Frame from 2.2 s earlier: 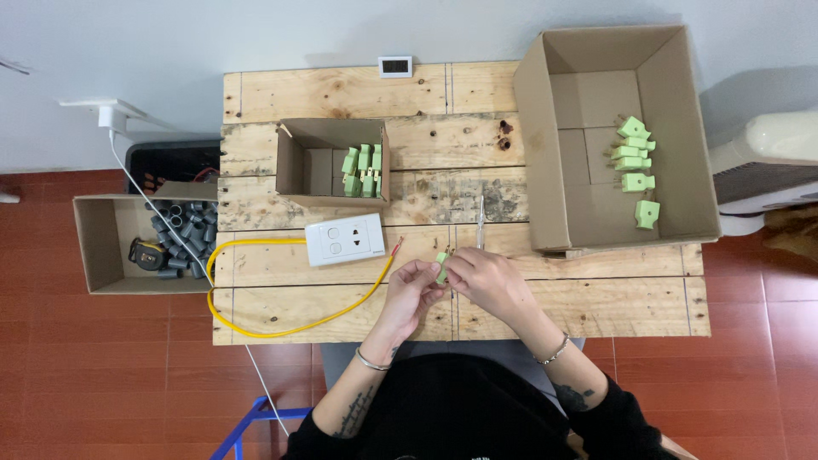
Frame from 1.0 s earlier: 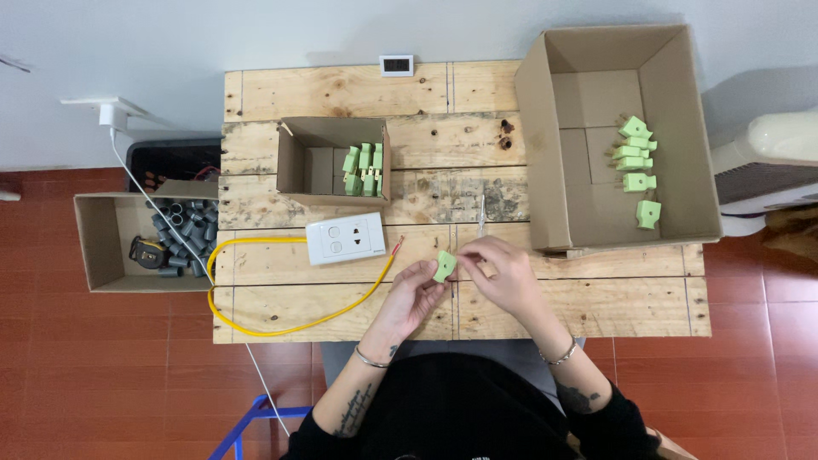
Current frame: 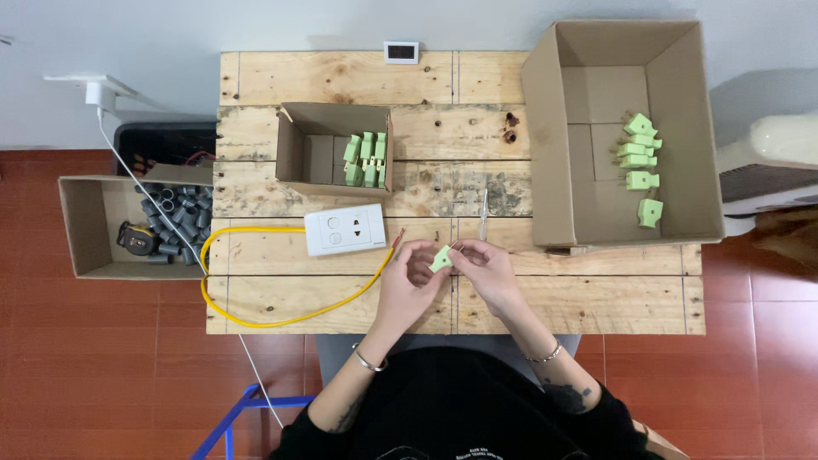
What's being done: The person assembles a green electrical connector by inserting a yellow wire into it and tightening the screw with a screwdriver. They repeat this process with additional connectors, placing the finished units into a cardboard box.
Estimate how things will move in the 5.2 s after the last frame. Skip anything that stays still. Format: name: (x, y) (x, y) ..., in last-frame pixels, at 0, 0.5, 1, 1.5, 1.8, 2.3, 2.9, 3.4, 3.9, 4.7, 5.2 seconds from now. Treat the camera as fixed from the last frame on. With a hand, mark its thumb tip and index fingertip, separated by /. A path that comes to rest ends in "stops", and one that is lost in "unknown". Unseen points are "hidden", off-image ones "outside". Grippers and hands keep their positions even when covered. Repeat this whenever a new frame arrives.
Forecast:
light green electrical plug: (441, 259) (437, 267) (439, 265) (438, 266) (433, 267) (433, 268) (436, 266) (440, 267) (440, 264) (423, 254) (436, 256)
left hand: (450, 270)/(431, 245) (441, 276)/(435, 258) (441, 277)/(433, 257) (441, 277)/(436, 259) (441, 280)/(436, 261) (442, 276)/(436, 260) (446, 277)/(437, 259) (443, 279)/(439, 259) (441, 276)/(438, 270) (418, 248)/(428, 251) (434, 247)/(442, 246)
right hand: (446, 252)/(449, 245) (442, 262)/(451, 256) (452, 231)/(450, 230) (448, 247)/(451, 239) (442, 270)/(443, 267) (441, 271)/(442, 267) (446, 268)/(445, 263) (448, 272)/(442, 253) (444, 274)/(440, 253) (452, 230)/(447, 236) (442, 254)/(431, 241)

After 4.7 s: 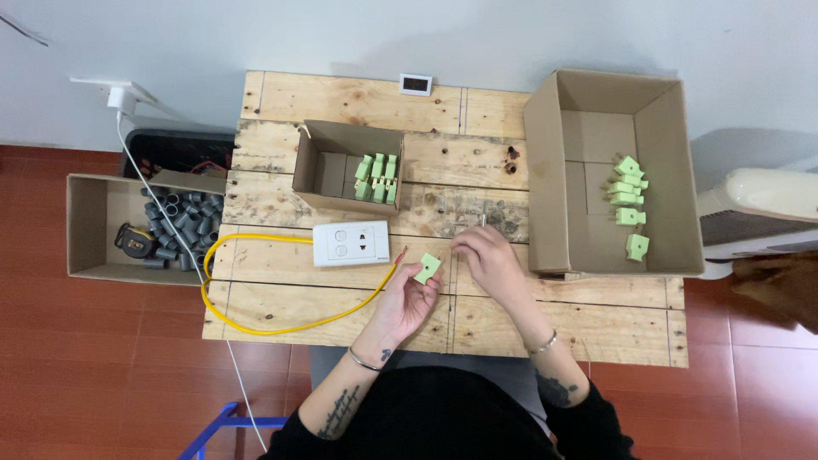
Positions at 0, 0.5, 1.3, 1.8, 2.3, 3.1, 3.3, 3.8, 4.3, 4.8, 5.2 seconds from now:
light green electrical plug: (427, 268) (438, 272) (439, 270) (442, 264) stops
clear-handled tester screwdriver: (483, 221) (483, 221) (483, 221) (480, 245) (489, 242) (491, 277) (487, 276) stops
left hand: (422, 262)/(431, 265) (437, 262)/(444, 263) (437, 259)/(442, 263) (437, 258)/(446, 263) (437, 254)/(446, 260) (439, 254)/(446, 262) (438, 254)/(445, 260) (440, 255)/(444, 261) stops
right hand: (456, 247)/(451, 252) (447, 267)/(438, 254) (448, 270)/(438, 257) (483, 246)/(488, 236) (489, 256)/(493, 256) (501, 282)/(496, 278) (500, 283)/(495, 281) (497, 284)/(490, 281) (500, 279)/(494, 270) (487, 276)/(492, 275) (490, 284)/(492, 277)

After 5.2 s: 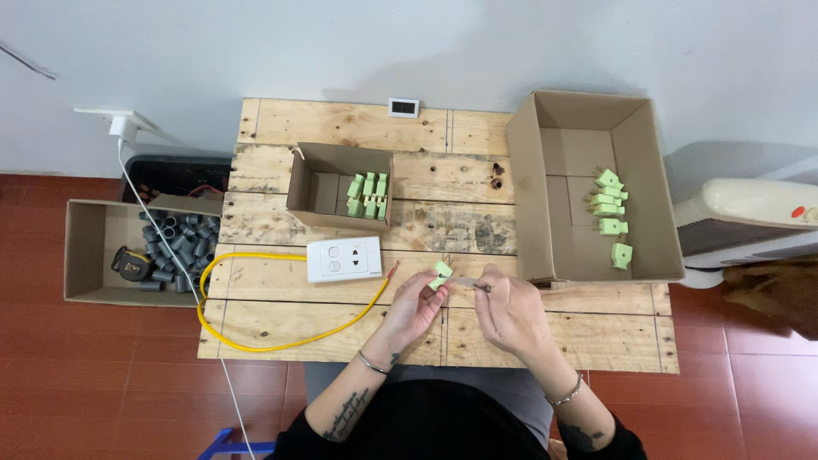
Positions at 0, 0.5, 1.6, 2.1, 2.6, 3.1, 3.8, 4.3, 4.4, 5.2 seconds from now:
right hand: (479, 292)/(481, 286) (476, 277)/(476, 275) (464, 281)/(477, 276) (480, 274)/(469, 279) (472, 275)/(475, 277) (479, 277)/(489, 291) (470, 284)/(459, 277) (456, 280)/(455, 278) (454, 279)/(456, 274) (453, 279)/(467, 276)

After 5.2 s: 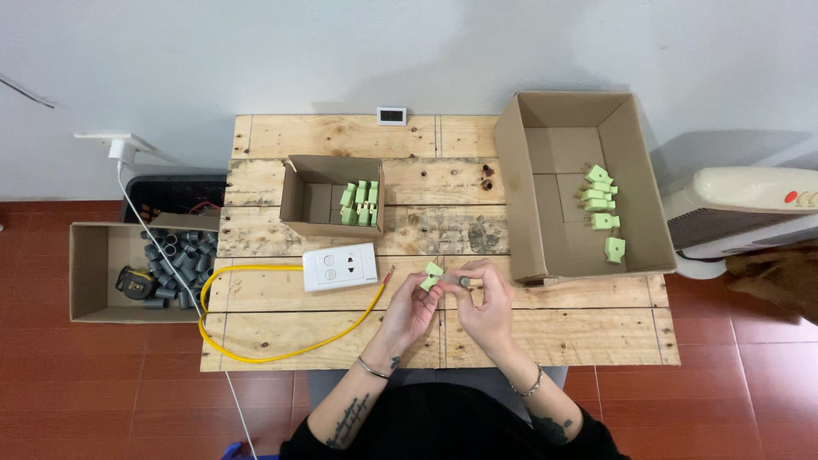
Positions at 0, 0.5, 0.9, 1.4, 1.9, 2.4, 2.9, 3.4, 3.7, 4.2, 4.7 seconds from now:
light green electrical plug: (432, 276) (432, 274) (431, 273) (430, 271) (427, 270) (429, 276) (428, 267) (341, 179) (334, 188) (342, 185) (328, 183)
clear-handled tester screwdriver: (452, 280) (453, 279) (453, 279) (457, 277) (472, 258) (478, 252) stops
left hand: (425, 272)/(429, 278) (425, 273)/(429, 277) (425, 273)/(427, 276) (423, 271)/(422, 276) (424, 271)/(425, 276) (428, 281)/(426, 268) (407, 264)/(420, 252) (338, 192)/(333, 173) (322, 197)/(322, 190) (334, 193)/(331, 201) (325, 197)/(316, 197)
right hand: (443, 281)/(457, 277) (443, 281)/(461, 279) (445, 278)/(462, 278) (449, 279)/(464, 273) (463, 277)/(459, 277) (464, 290)/(454, 284) (434, 279)/(433, 266) (423, 278)/(411, 276) (446, 294)/(436, 292) (458, 298)/(446, 292) (455, 299)/(445, 294)

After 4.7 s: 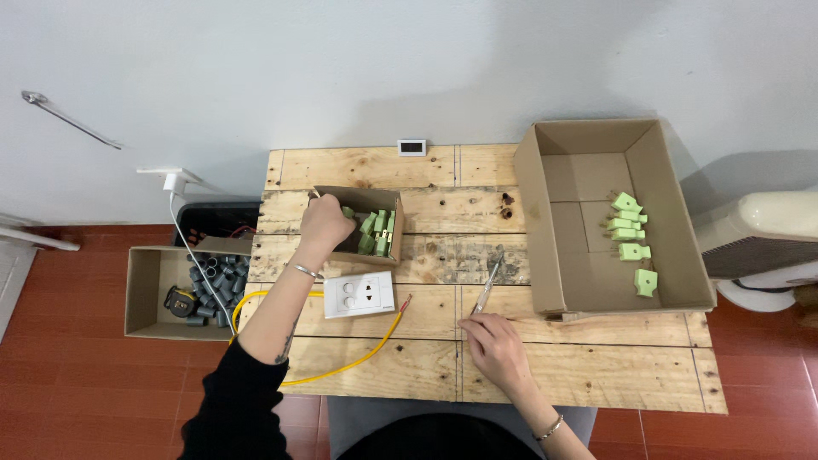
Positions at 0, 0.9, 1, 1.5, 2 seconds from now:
left hand: (344, 225)/(337, 226) (343, 220)/(352, 223) (335, 225)/(350, 220) (346, 240)/(349, 240) (346, 236)/(350, 239)

